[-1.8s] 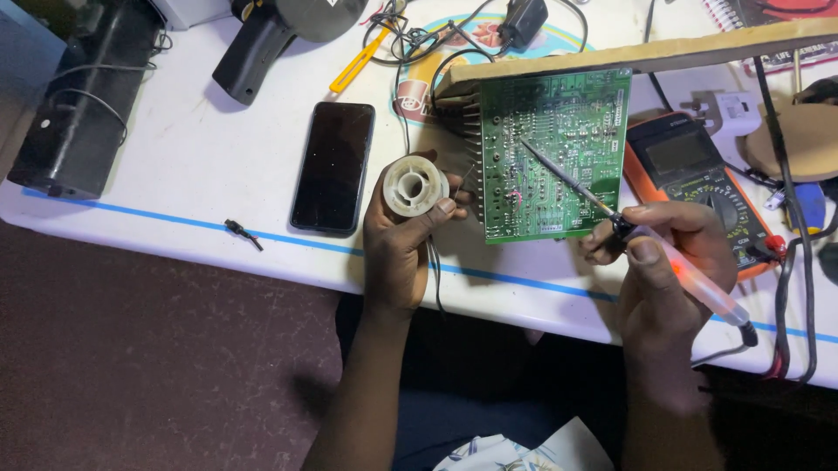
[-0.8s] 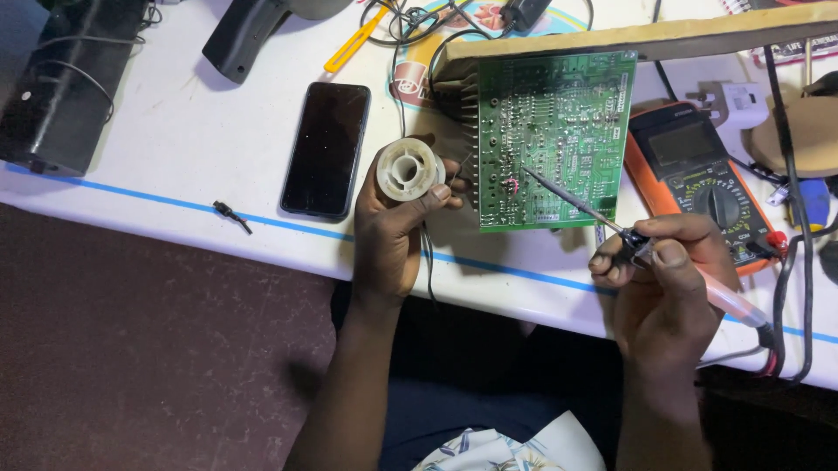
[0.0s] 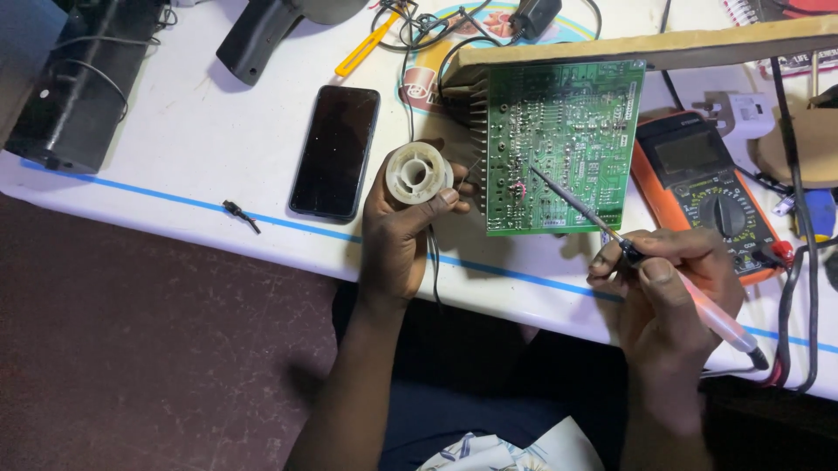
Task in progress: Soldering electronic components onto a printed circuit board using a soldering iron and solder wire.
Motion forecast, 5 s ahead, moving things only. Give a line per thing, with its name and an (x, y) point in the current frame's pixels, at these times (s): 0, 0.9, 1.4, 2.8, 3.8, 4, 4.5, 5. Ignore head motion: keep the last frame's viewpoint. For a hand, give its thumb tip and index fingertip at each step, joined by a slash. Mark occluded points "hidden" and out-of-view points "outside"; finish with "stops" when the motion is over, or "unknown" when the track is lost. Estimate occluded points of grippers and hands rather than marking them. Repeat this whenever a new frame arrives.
soldering iron with translucent pink handle: (638, 256) (637, 253) (648, 236) (648, 230) (637, 256) (632, 258) (642, 250) (638, 250)
right hand: (652, 262)/(646, 249) (647, 265)/(641, 247) (672, 237)/(649, 221) (685, 225)/(644, 213) (644, 262)/(650, 250) (640, 265)/(643, 252) (663, 258)/(652, 238) (659, 256)/(645, 238)

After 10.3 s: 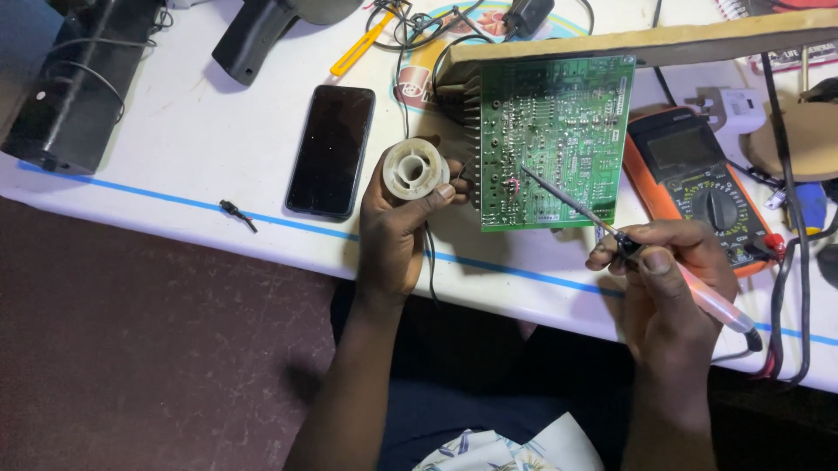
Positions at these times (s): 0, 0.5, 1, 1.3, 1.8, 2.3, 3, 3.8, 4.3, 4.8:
white solder wire spool: (414, 170) (414, 168) (413, 167) (414, 165) (413, 165) (386, 138) (400, 141) stops
left hand: (453, 190)/(433, 150) (452, 189)/(433, 149) (452, 189)/(433, 151) (453, 187)/(435, 149) (451, 189)/(434, 151) (426, 164)/(415, 121) (440, 161)/(427, 125) (446, 160)/(423, 133) stops

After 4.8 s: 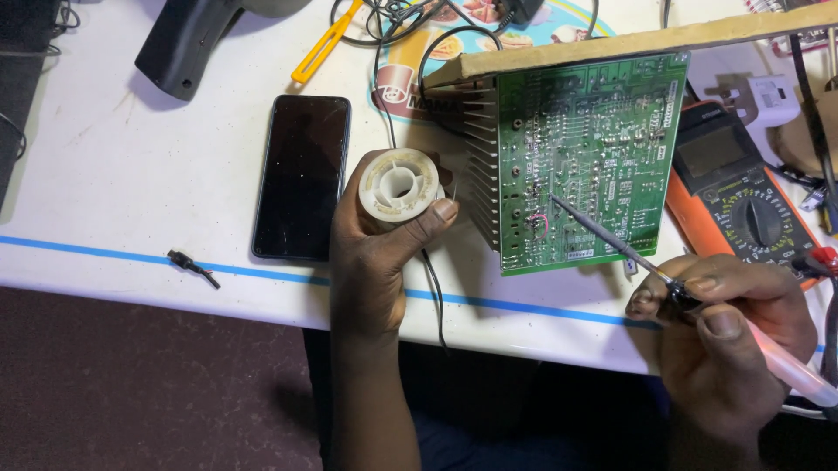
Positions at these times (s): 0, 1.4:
white solder wire spool: (399, 186) (422, 220)
left hand: (453, 207)/(421, 171) (474, 253)/(460, 192)

